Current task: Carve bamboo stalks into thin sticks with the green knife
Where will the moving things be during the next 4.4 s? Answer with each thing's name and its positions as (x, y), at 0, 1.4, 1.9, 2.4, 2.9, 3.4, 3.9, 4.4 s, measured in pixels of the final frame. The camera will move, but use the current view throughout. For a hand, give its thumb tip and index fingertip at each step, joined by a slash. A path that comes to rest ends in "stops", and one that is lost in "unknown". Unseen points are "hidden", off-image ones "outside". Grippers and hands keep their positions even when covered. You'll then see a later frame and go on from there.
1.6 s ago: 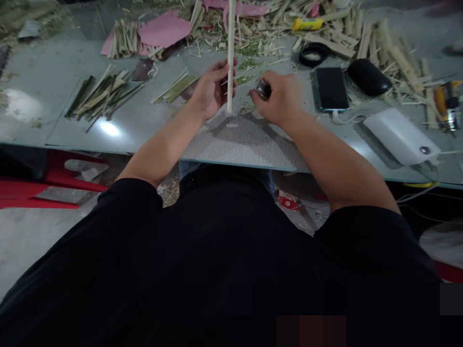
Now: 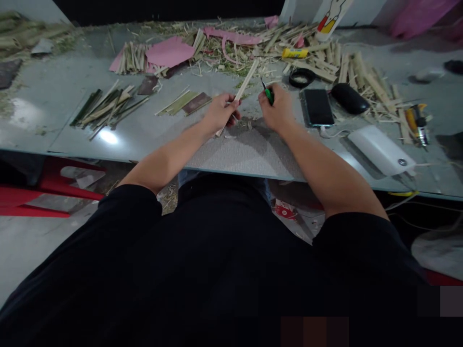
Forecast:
pale bamboo strip: (238, 97) (236, 99) (240, 98) (240, 99) (237, 104) (230, 111) (231, 115) (235, 124)
green utility knife: (268, 94) (253, 101) (260, 94) (264, 91) (262, 96) (255, 103) (256, 105) (284, 80)
left hand: (236, 100)/(239, 105) (235, 100)/(239, 110) (238, 101)/(240, 111) (239, 101)/(240, 110) (237, 107)/(240, 112) (236, 101)/(240, 111) (237, 103)/(238, 115) (246, 115)/(243, 124)
right hand: (262, 93)/(258, 95) (249, 103)/(254, 100) (257, 96)/(262, 92) (260, 91)/(268, 89) (258, 95)/(264, 93) (248, 104)/(253, 104) (248, 104)/(255, 103) (276, 80)/(283, 87)

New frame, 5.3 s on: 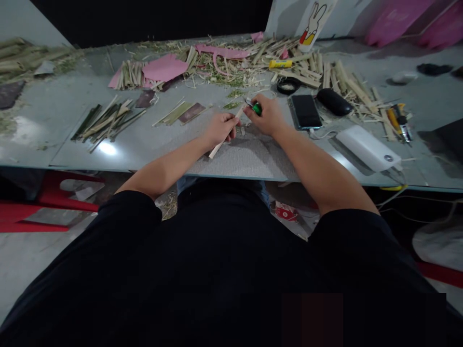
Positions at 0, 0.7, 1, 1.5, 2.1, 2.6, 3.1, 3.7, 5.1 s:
pale bamboo strip: (226, 131) (229, 125) (228, 126) (228, 125) (230, 123) (241, 138) (232, 123) (230, 124) (233, 129)
green utility knife: (255, 108) (254, 112) (246, 120) (246, 120) (248, 114) (280, 89) (262, 103) (250, 114) (287, 87)
left hand: (235, 119)/(239, 127) (235, 118)/(239, 127) (233, 121)/(236, 128) (233, 120)/(236, 127) (233, 116)/(236, 124) (248, 131)/(247, 139) (237, 117)/(241, 124) (234, 117)/(238, 125) (242, 123)/(244, 126)
right hand: (245, 108)/(247, 107) (249, 114)/(252, 115) (243, 125)/(244, 124) (243, 124)/(245, 123) (247, 109)/(249, 111) (276, 95)/(278, 95) (257, 107)/(259, 109) (248, 117)/(249, 119) (282, 90)/(277, 99)

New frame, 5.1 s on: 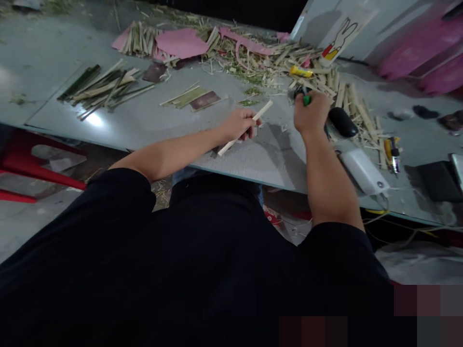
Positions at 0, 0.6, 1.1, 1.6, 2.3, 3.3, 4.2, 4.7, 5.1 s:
pale bamboo strip: (246, 127) (240, 127) (241, 125) (238, 121) (235, 117) (238, 120) (239, 117) (241, 122) hidden
green utility knife: (306, 97) (258, 121) (260, 119) (268, 109) (274, 108) (262, 116) (274, 97) (298, 82) (299, 94)
left hand: (256, 123)/(258, 127) (247, 119)/(250, 126) (246, 116)/(251, 124) unknown
right hand: (301, 98)/(293, 107) (257, 127)/(257, 130) (256, 123)/(259, 125) (259, 118)/(260, 110) (256, 111)/(268, 114) (255, 112)/(258, 123) (266, 98)/(269, 99) (290, 82)/(295, 94) (289, 89)/(290, 102)

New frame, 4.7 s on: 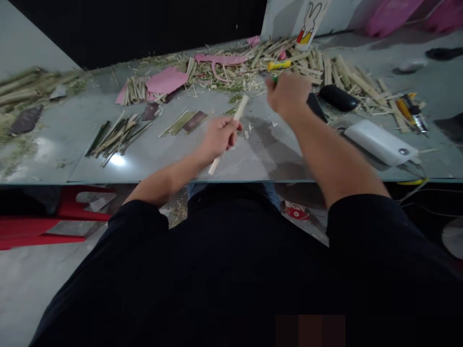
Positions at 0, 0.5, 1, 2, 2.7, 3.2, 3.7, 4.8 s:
pale bamboo strip: (229, 134) (216, 92) (169, 171) (244, 137) (232, 127) (231, 126) (239, 135) (228, 88)
green utility knife: (274, 81) (279, 90) (292, 81) (281, 86) (255, 112) (251, 111) (272, 85) (250, 113)
left hand: (235, 120)/(237, 131) (335, 120)/(216, 161) (239, 127)/(188, 202) (295, 135)/(238, 163) (238, 114)/(240, 125) (239, 109)/(234, 123) (252, 124)/(247, 139) (234, 115)/(237, 119)
right hand: (266, 84)/(276, 91) (268, 89)/(274, 99) (286, 78)/(291, 92) (268, 77)/(272, 100) (242, 114)/(255, 119) (241, 115)/(251, 117) (262, 80)/(272, 101) (235, 116)/(248, 121)

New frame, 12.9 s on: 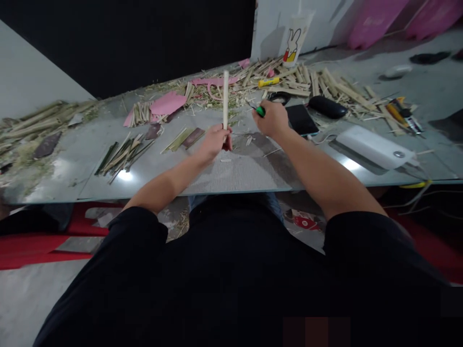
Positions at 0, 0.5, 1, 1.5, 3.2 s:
pale bamboo strip: (226, 109) (232, 115) (233, 112) (234, 113) (249, 128)
green utility knife: (259, 111) (245, 126) (244, 132) (245, 128) (270, 102)
left hand: (227, 133)/(229, 132) (232, 129)/(233, 138) (229, 135)/(232, 138) (231, 135)/(232, 142) (243, 149)/(247, 148)
right hand: (255, 112)/(255, 115) (244, 131)/(245, 129) (242, 136)/(245, 137) (243, 129)/(247, 134) (248, 100)/(253, 114)

